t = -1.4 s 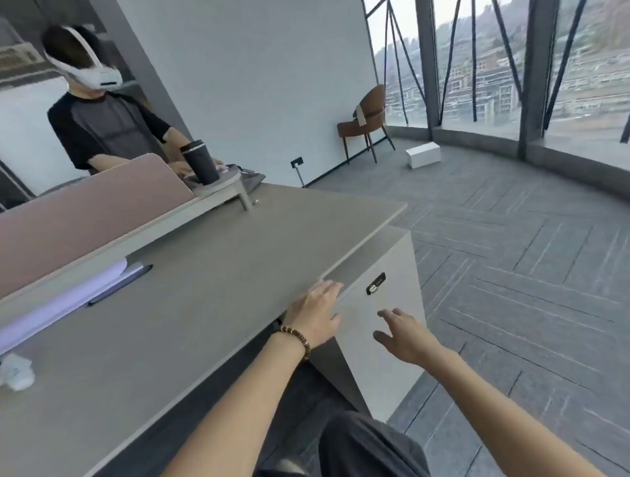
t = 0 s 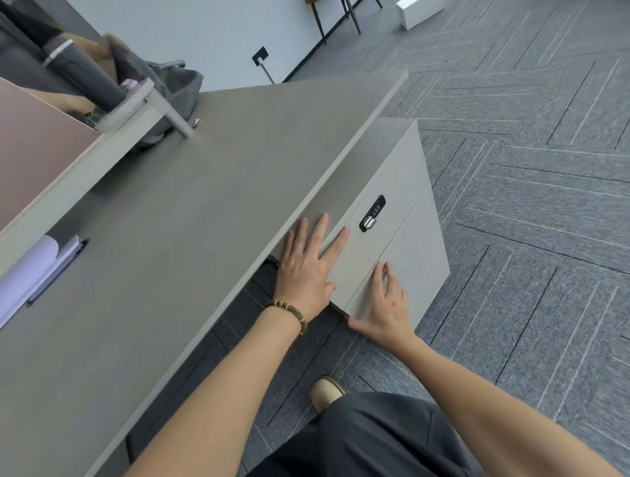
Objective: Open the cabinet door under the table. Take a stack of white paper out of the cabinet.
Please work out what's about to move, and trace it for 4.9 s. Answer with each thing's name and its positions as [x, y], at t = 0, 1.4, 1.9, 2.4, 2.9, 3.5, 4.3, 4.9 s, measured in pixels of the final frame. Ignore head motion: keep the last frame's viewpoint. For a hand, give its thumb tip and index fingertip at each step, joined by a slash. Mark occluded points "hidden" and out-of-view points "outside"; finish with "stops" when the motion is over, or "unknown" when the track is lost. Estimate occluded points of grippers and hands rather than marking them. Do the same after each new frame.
grey cabinet door: [408, 268] [512, 298] [529, 260] [520, 235] stops
stack of white paper: hidden [387, 289] [387, 289] [387, 289] [387, 289] [387, 289] [384, 287] [412, 315]
left hand: [331, 284]/[343, 225] [371, 295]/[360, 255] [417, 296]/[405, 263] [402, 296]/[383, 278] [409, 308]/[378, 291] [403, 309]/[373, 313] [402, 310]/[376, 317] [421, 340]/[420, 353]
right hand: [342, 316]/[382, 263] [545, 324]/[510, 272] [528, 264]/[573, 218] [470, 251]/[477, 215] [415, 286]/[421, 270] [411, 280]/[418, 268] [418, 280]/[417, 275] [459, 319]/[453, 311]

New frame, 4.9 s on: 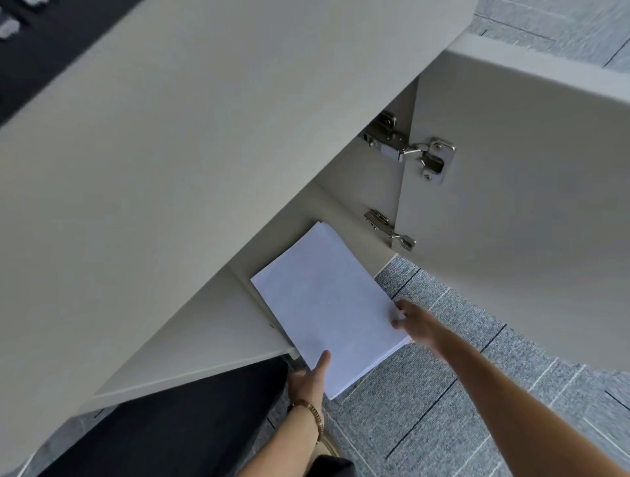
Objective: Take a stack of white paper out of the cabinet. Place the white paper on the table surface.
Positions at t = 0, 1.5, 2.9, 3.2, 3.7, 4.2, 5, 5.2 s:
stack of white paper: [330, 307] outside hidden hidden hidden hidden hidden hidden
left hand: [333, 353]/[326, 369] outside unknown

